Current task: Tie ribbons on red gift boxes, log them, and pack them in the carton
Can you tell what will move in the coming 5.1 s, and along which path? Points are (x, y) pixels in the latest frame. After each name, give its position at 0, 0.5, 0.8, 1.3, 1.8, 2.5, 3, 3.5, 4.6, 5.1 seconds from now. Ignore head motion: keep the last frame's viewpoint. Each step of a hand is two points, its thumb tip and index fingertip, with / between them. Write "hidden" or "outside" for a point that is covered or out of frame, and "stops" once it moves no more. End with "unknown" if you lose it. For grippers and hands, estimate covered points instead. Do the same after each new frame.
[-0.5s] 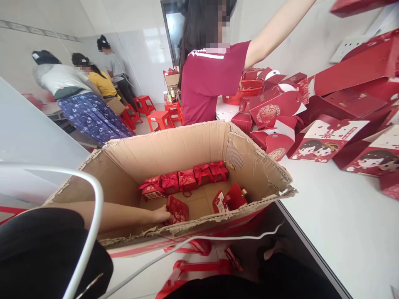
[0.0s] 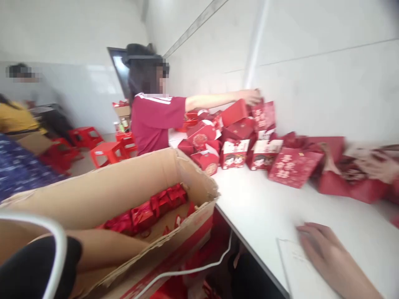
red floral gift box with gold characters: (293, 168) (293, 168) (296, 163) (294, 167) (264, 206) stops
right hand: (303, 236)/(298, 230) (308, 234)/(295, 228) (309, 234)/(297, 227) (311, 234)/(299, 226) (320, 222)/(312, 215) (281, 193)/(278, 190) (285, 191)/(279, 189) (283, 188)/(279, 191) (284, 190)/(280, 193) (284, 189)/(282, 194)

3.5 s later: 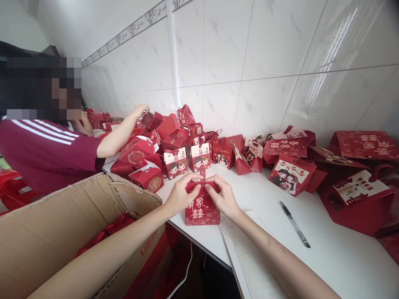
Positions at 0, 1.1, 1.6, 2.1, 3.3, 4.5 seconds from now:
left hand: (198, 186)/(202, 178) (198, 185)/(199, 184) (198, 185)/(200, 184) (198, 186)/(200, 185) (198, 186)/(200, 185) (194, 216)/(196, 195)

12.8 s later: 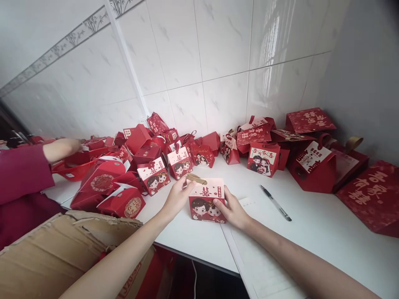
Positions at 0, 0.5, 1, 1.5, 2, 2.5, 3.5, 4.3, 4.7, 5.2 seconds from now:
cartoon couple gift box with gold ribbon: (207, 200) (202, 210) (202, 209) (202, 214) (204, 212) (205, 211) (202, 213) (203, 215) (203, 215) (201, 217)
left hand: (194, 181)/(192, 181) (195, 185)/(190, 182) (195, 190)/(202, 180) (196, 192)/(202, 180) (196, 191)/(201, 179) (197, 192)/(201, 180) (196, 192)/(195, 176) stops
right hand: (214, 198)/(212, 189) (210, 206)/(206, 195) (210, 206)/(207, 196) (205, 189)/(202, 188) (206, 191)/(204, 188) (206, 190)/(204, 187) (207, 190)/(210, 193) stops

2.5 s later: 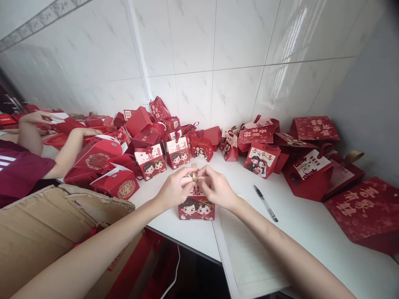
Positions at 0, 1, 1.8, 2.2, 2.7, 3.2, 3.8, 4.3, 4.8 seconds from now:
cartoon couple gift box with gold ribbon: (197, 203) (195, 204) (196, 205) (196, 206) (194, 207) (195, 208) (195, 207) (206, 175) (169, 184)
left hand: (191, 183)/(197, 172) (191, 183)/(192, 168) (191, 184)/(191, 167) (190, 183)/(190, 164) (191, 185)/(191, 166) (192, 184)/(190, 166) (192, 184)/(197, 175) (193, 189)/(189, 164) (142, 178)/(165, 198)
right hand: (201, 183)/(199, 180) (202, 183)/(204, 186) (202, 183)/(204, 186) (201, 182)/(204, 186) (201, 182)/(204, 186) (201, 183)/(205, 187) (201, 184)/(205, 186) (227, 153)/(224, 156) (215, 185)/(220, 192)

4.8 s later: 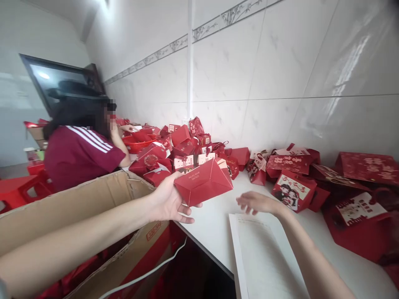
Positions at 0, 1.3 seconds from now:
cartoon couple gift box with gold ribbon: (203, 183) (93, 220)
left hand: (187, 174)/(199, 192) (64, 225)/(86, 233)

